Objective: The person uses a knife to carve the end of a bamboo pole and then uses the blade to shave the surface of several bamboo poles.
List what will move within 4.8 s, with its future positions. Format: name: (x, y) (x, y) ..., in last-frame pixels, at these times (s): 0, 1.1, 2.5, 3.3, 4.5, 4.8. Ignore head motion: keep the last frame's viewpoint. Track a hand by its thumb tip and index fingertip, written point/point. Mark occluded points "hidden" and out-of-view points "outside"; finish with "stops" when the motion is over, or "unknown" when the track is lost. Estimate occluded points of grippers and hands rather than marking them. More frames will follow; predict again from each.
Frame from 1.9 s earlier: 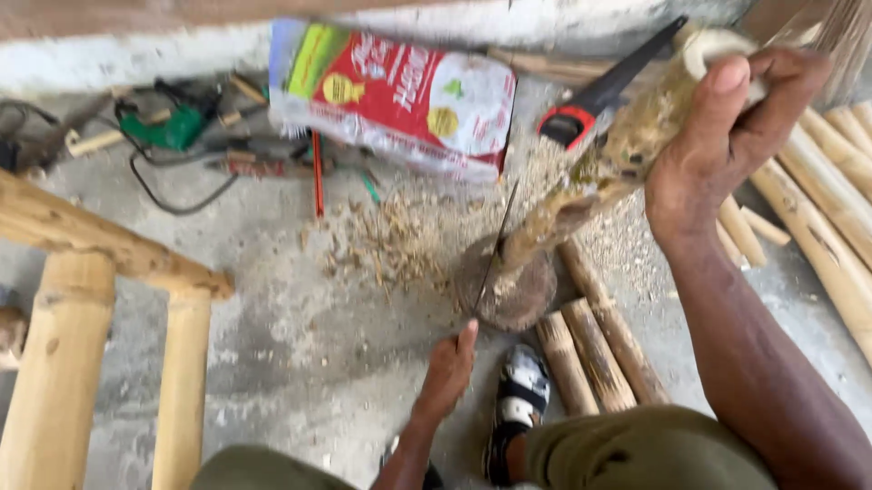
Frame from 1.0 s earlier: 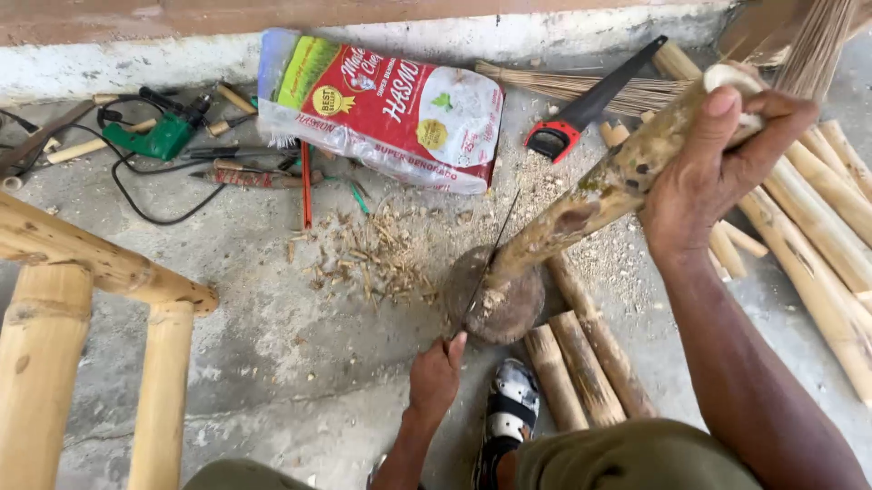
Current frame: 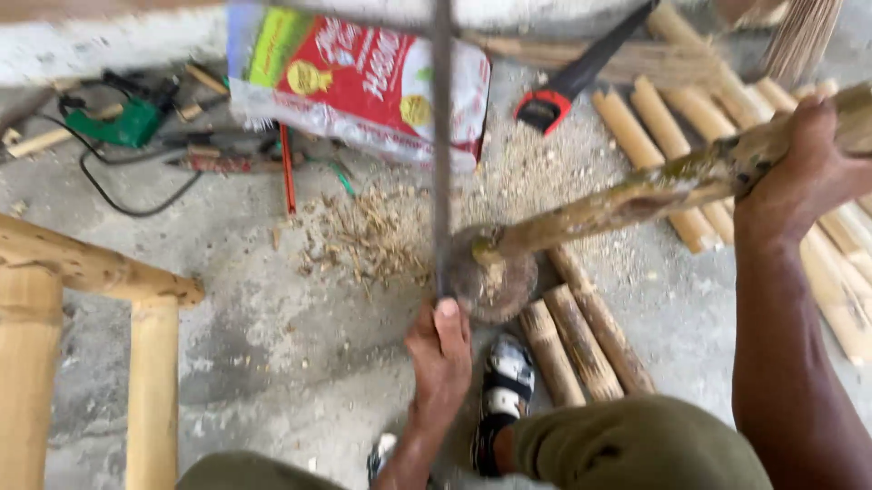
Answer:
long machete knife: (443, 184) (476, 258) (471, 260) (439, 293) (478, 243) (474, 247)
mossy bamboo pole with tapered end: (668, 188) (595, 167) (592, 171) (596, 181) (578, 182) (566, 179)
left hand: (450, 313)/(463, 333) (457, 320)/(449, 337) (459, 323)/(457, 351) (431, 333)/(436, 360) (456, 311)/(457, 327) (460, 317)/(456, 335)
right hand: (807, 123)/(834, 126) (714, 79)/(727, 74) (716, 87)/(727, 89) (735, 94)/(755, 90) (694, 82)/(697, 58) (685, 91)/(689, 50)

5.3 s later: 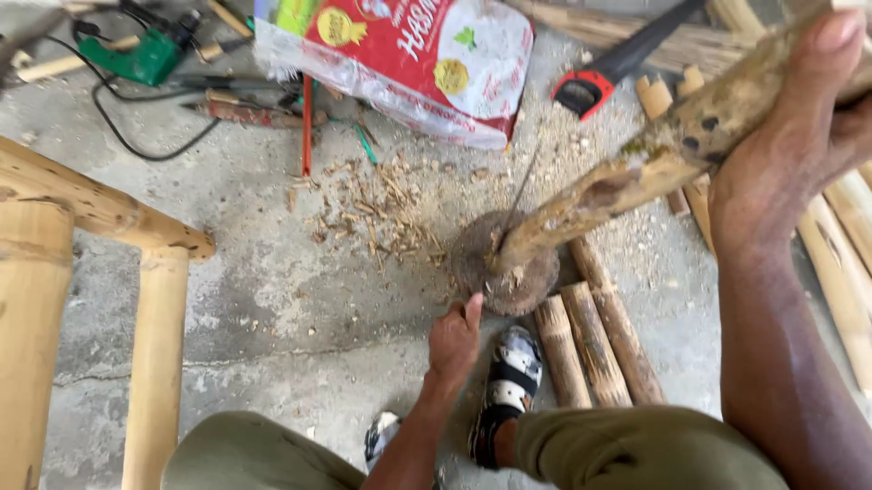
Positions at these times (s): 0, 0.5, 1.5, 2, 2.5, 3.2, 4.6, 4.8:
long machete knife: (505, 229) (505, 237) (487, 253) (504, 240) (506, 253) (530, 196) (516, 245) (554, 257)
mossy bamboo pole with tapered end: (643, 166) (647, 171) (652, 192) (651, 196) (649, 199) (650, 179) (674, 288) (671, 305)
left hand: (478, 297)/(468, 314) (475, 299)/(464, 316) (455, 310)/(448, 335) (481, 308)/(475, 324) (482, 318)/(477, 339) (488, 296)/(486, 301) (507, 302)/(492, 318) (513, 309)/(505, 325)
right hand: (838, 56)/(820, 26) (838, 51)/(811, 37) (860, 112)/(826, 91) unknown

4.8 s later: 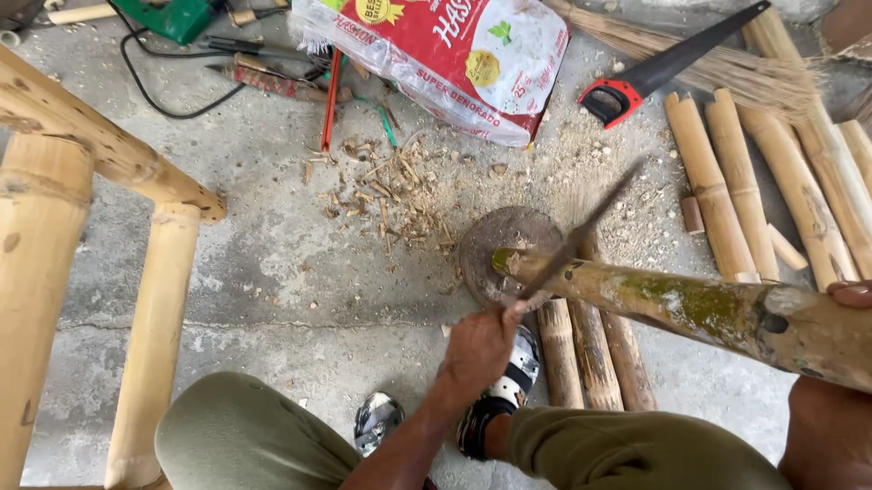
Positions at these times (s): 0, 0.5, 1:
long machete knife: (564, 253) (522, 226) (499, 261)
mossy bamboo pole with tapered end: (688, 306) (678, 287) (677, 320)
left hand: (518, 300)/(505, 316) (498, 295)/(486, 310) (475, 303)/(459, 330)
right hand: (869, 323)/(823, 300) outside/(833, 314) outside/(834, 306)

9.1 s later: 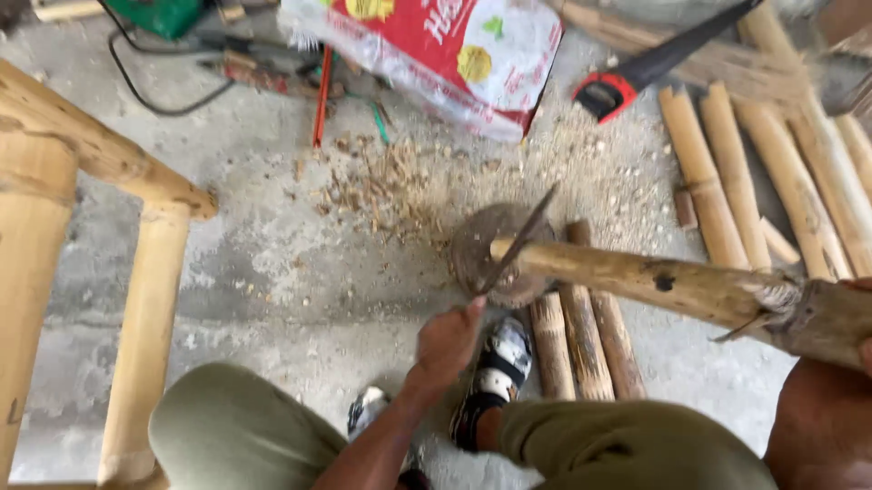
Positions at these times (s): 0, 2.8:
long machete knife: (510, 255) (528, 223)
left hand: (480, 296)/(468, 326) (496, 272)/(479, 299)
right hand: outside/(844, 317) outside

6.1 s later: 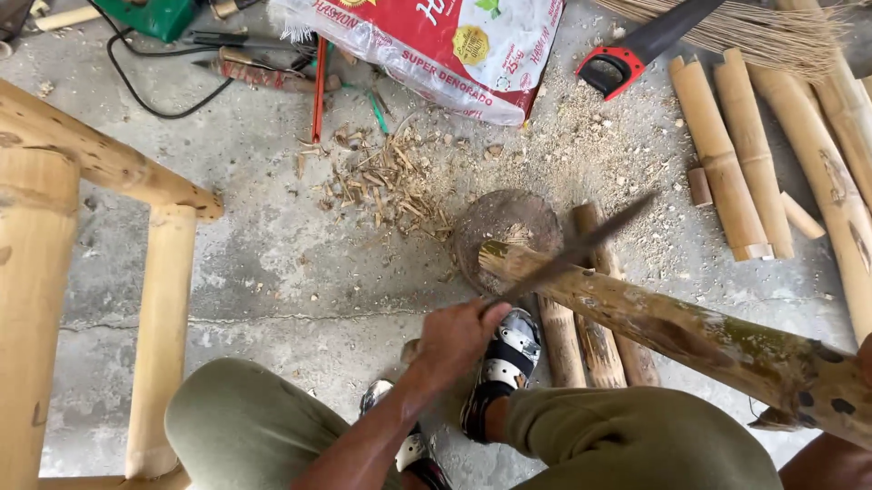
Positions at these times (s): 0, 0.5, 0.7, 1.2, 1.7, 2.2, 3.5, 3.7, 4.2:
long machete knife: (559, 264) (435, 268) (395, 279) (410, 249) (493, 120) (498, 133) (497, 138) (497, 126) (497, 113)
mossy bamboo pole with tapered end: hidden hidden (623, 135) (508, 131) (504, 143) (513, 143) (517, 134) (515, 130) (509, 124)
left hand: (491, 303)/(473, 327) (440, 306)/(442, 342) (417, 327)/(413, 351) (405, 317)/(409, 343) (446, 259)/(467, 274) (465, 234)/(463, 243) (460, 236)/(459, 248) (459, 233)/(466, 248) (463, 209)/(461, 214)

